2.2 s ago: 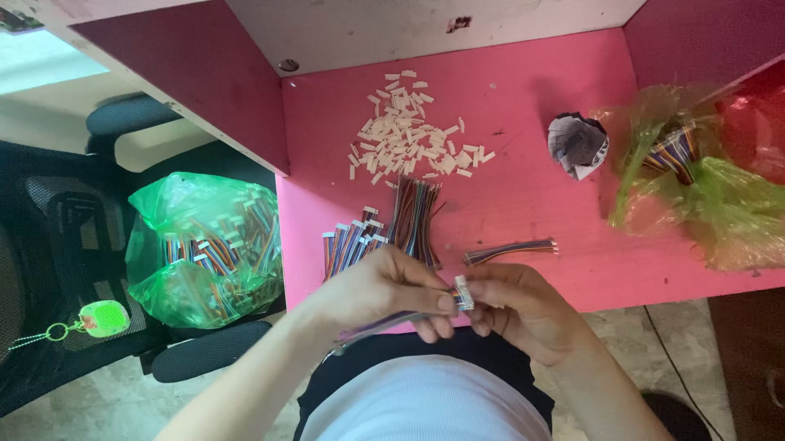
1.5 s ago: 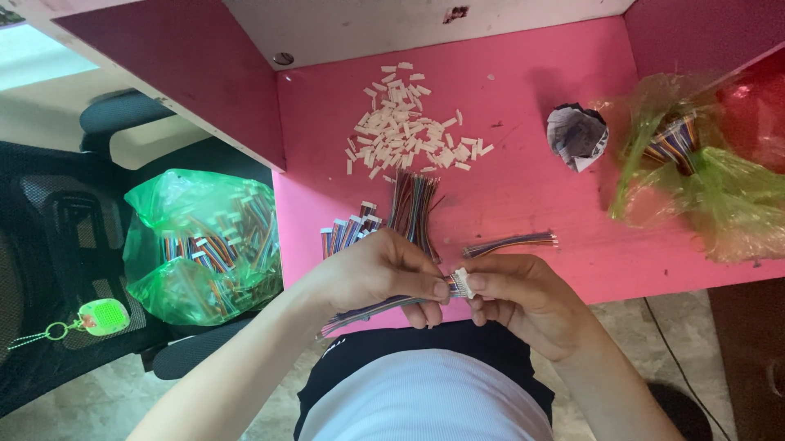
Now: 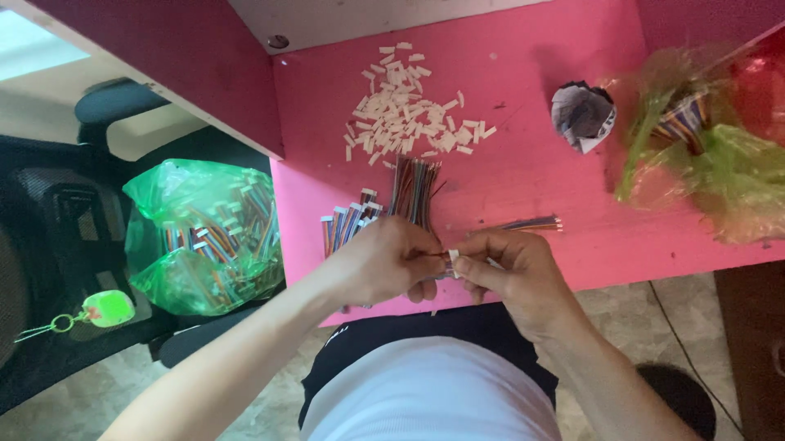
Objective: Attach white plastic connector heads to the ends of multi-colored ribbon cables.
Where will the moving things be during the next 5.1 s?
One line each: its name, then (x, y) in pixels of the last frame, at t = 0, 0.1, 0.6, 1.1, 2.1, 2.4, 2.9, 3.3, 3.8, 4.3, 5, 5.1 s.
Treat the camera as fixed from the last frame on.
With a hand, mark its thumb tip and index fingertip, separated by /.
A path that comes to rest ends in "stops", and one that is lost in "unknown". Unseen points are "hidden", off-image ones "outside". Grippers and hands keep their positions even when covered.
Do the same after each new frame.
multi-colored ribbon cable: (420, 263) (425, 255) (421, 252) (398, 255) hidden hidden (358, 274) (358, 274) (358, 274) (358, 274) hidden hidden
white connector head: (453, 261) (453, 257) (457, 248) (420, 231) hidden hidden hidden (375, 220) (375, 220) hidden hidden hidden
multi-colored ribbon cable: hidden hidden hidden hidden hidden hidden hidden (389, 130) (471, 196) (429, 211) (420, 291) (421, 294)
left hand: (439, 266)/(437, 280) (443, 258)/(438, 275) (441, 264)/(433, 273) (410, 250)/(419, 247) (429, 225)/(426, 220) (416, 217)/(421, 201) (445, 199)/(450, 177) (347, 107)/(351, 89) (450, 254)/(453, 234) (431, 189)/(444, 194) (460, 250)/(466, 252) (460, 247)/(466, 255)
right hand: (459, 262)/(453, 259) (463, 257)/(458, 256) (467, 249)/(460, 246) (451, 245)/(446, 239) (461, 216)/(440, 241) (460, 239)/(456, 240) (453, 204)/(449, 225) (486, 227)/(459, 236) (470, 248)/(456, 255) (447, 276)/(441, 284) (473, 205)/(452, 227) (473, 206)/(454, 230)

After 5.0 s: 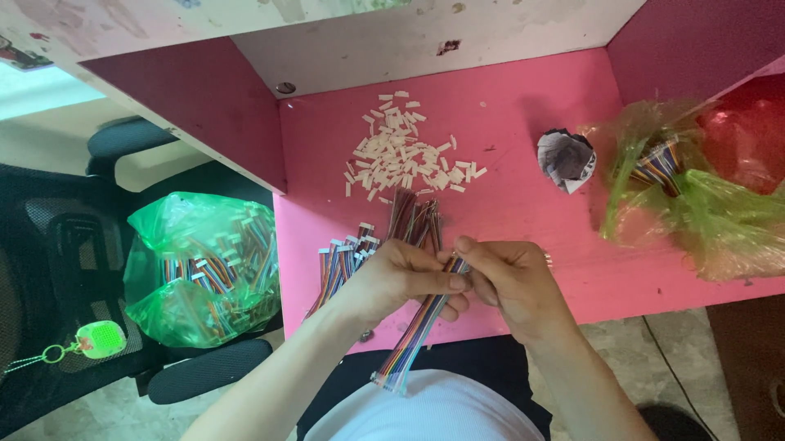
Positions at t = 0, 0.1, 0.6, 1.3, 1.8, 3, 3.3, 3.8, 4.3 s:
multi-colored ribbon cable: (420, 322) (421, 325) (411, 318) (413, 320) (416, 325) (399, 317) (401, 335) stops
white connector head: hidden hidden hidden hidden hidden (480, 295) (467, 287) (448, 291) (454, 311)
left hand: (457, 283)/(463, 285) (457, 281)/(463, 287) (456, 266)/(463, 274) (447, 267)/(459, 275) (451, 274)/(464, 282) (435, 267)/(448, 271) (443, 305)/(451, 311) (443, 306)/(455, 310) (448, 326)/(456, 327)
right hand: (468, 241)/(449, 261) (468, 242)/(451, 264) (467, 248)/(456, 254) (472, 247)/(468, 280) (480, 245)/(491, 285) (479, 280)/(472, 226) (474, 278)/(451, 247) (472, 291)/(456, 278) (465, 305)/(448, 297)

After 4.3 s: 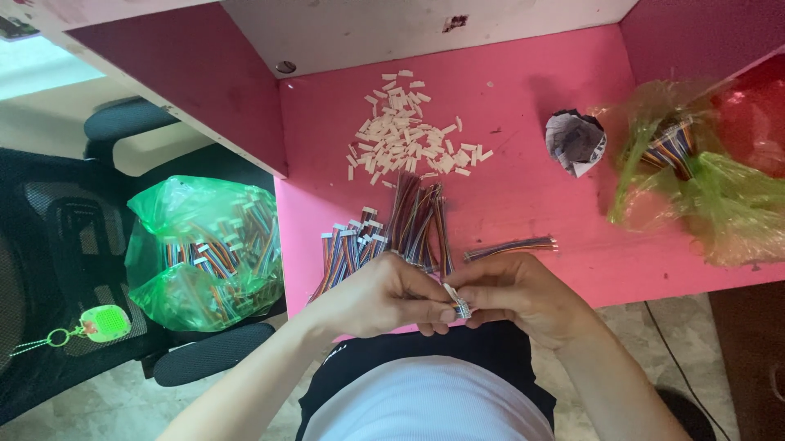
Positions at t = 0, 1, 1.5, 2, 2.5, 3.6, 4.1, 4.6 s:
multi-colored ribbon cable: (399, 326) (396, 307) (396, 301) (394, 295) (419, 291) (450, 276) (449, 275) (442, 270)
white connector head: (455, 298) (463, 290) (462, 280) (455, 275) (453, 274) (462, 269) stops
left hand: (448, 312)/(457, 314) (443, 300)/(442, 309) (446, 294)/(440, 304) (441, 290)/(436, 301) (432, 292)/(428, 305) (436, 274)/(434, 267) (439, 267)/(437, 264) (434, 278)/(426, 285)
right hand: (466, 291)/(449, 284) (477, 286)/(458, 279) (476, 276)/(460, 270) (461, 277)/(452, 273) (453, 285)/(448, 278) (460, 275)/(447, 267) (462, 275)/(457, 267) (459, 276)/(455, 270)

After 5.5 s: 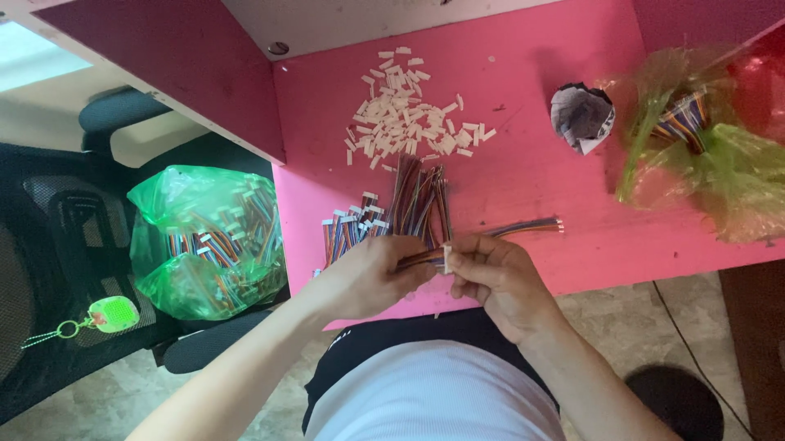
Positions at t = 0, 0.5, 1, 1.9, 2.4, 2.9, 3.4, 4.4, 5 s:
multi-colored ribbon cable: (415, 260) (405, 241) (364, 243) (372, 149) (372, 149) (372, 149) hidden hidden hidden
white connector head: (448, 258) (431, 225) (380, 183) (382, 66) (382, 66) (382, 66) hidden hidden hidden
multi-colored ribbon cable: (445, 214) (445, 214) (445, 214) (445, 214) (445, 214) (452, 200) (430, 133) (433, 147) (406, 222)
handful of white connector heads: hidden hidden (466, 145) (456, 118) (462, 120) (501, 132) (495, 155) (474, 224) (458, 275)
left hand: (435, 273)/(422, 275) (423, 274)/(418, 274) (350, 246)/(353, 250) (380, 232)/(338, 197) (366, 214)/(332, 176) (453, 252)/(460, 230) (416, 146)/(419, 131) (435, 206)/(446, 207) (391, 161)/(407, 164)
right hand: (456, 257)/(450, 250) (442, 259)/(435, 257) (471, 175)/(474, 167) (443, 119)/(453, 114) (460, 117)/(462, 104) (495, 97)/(489, 106) (486, 128)/(476, 147) (440, 226)/(432, 228) (421, 286)/(418, 289)

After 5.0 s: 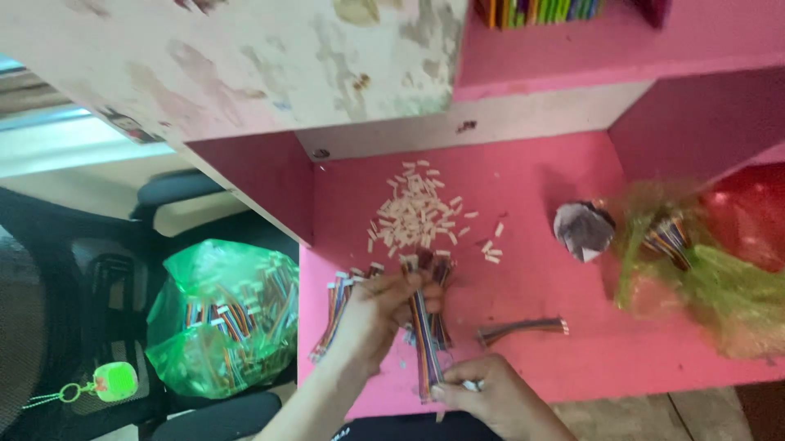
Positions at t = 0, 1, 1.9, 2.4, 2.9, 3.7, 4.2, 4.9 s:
multi-colored ribbon cable: (424, 331) (417, 369) (417, 379) (404, 359) (403, 364) (393, 345) stops
white connector head: hidden hidden hidden (474, 312) (471, 314) (466, 318) stops
handful of white connector heads: (472, 385) hidden (490, 312) (487, 334) (505, 352) (521, 336) (516, 341) (507, 329)
left hand: (413, 275)/(426, 276) (445, 323)/(453, 331) (444, 320)/(455, 329) (438, 314)/(448, 321) (444, 329)/(454, 331) (447, 331)/(447, 338) stops
right hand: (436, 395)/(432, 397) (462, 289)/(467, 309) (458, 298)/(448, 309) (490, 291)/(440, 292) (473, 321)/(455, 311) (482, 320)/(464, 308) (483, 322)/(466, 312) (475, 321)/(464, 316)

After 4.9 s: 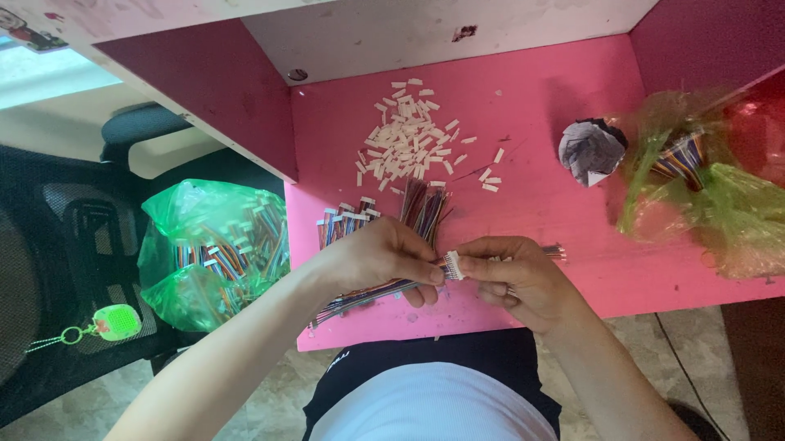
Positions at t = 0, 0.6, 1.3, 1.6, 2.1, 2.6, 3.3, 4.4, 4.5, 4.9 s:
multi-colored ribbon cable: (380, 290) (388, 293) (419, 255) (365, 254) (385, 248) (385, 248) (385, 248) hidden hidden hidden
white connector head: (454, 265) (448, 269) (440, 254) (377, 201) (390, 217) stops
multi-colored ribbon cable: (552, 251) (552, 251) (552, 251) (552, 251) (530, 243) (470, 197) (408, 235) (404, 298) (401, 300) (391, 291)
handful of white connector heads: (503, 272) (494, 269) (476, 257) (547, 250) hidden hidden hidden (497, 276) (492, 277) hidden
left hand: (438, 276)/(436, 286) (434, 278)/(432, 292) (428, 263)/(423, 275) (374, 220)/(365, 208) (476, 267)/(472, 253) (457, 253)/(455, 229) (412, 205)/(428, 207) (448, 263)/(453, 269) (446, 263)/(451, 270) (444, 256)/(454, 269)
right hand: (469, 264)/(457, 259) (455, 274)/(449, 264) (446, 260)/(441, 254) (550, 206)/(528, 219) (523, 265)/(511, 271) (460, 266)/(454, 274) (445, 310)/(439, 311) (478, 240)/(479, 270) (474, 239)/(481, 277) (473, 229)/(463, 263)

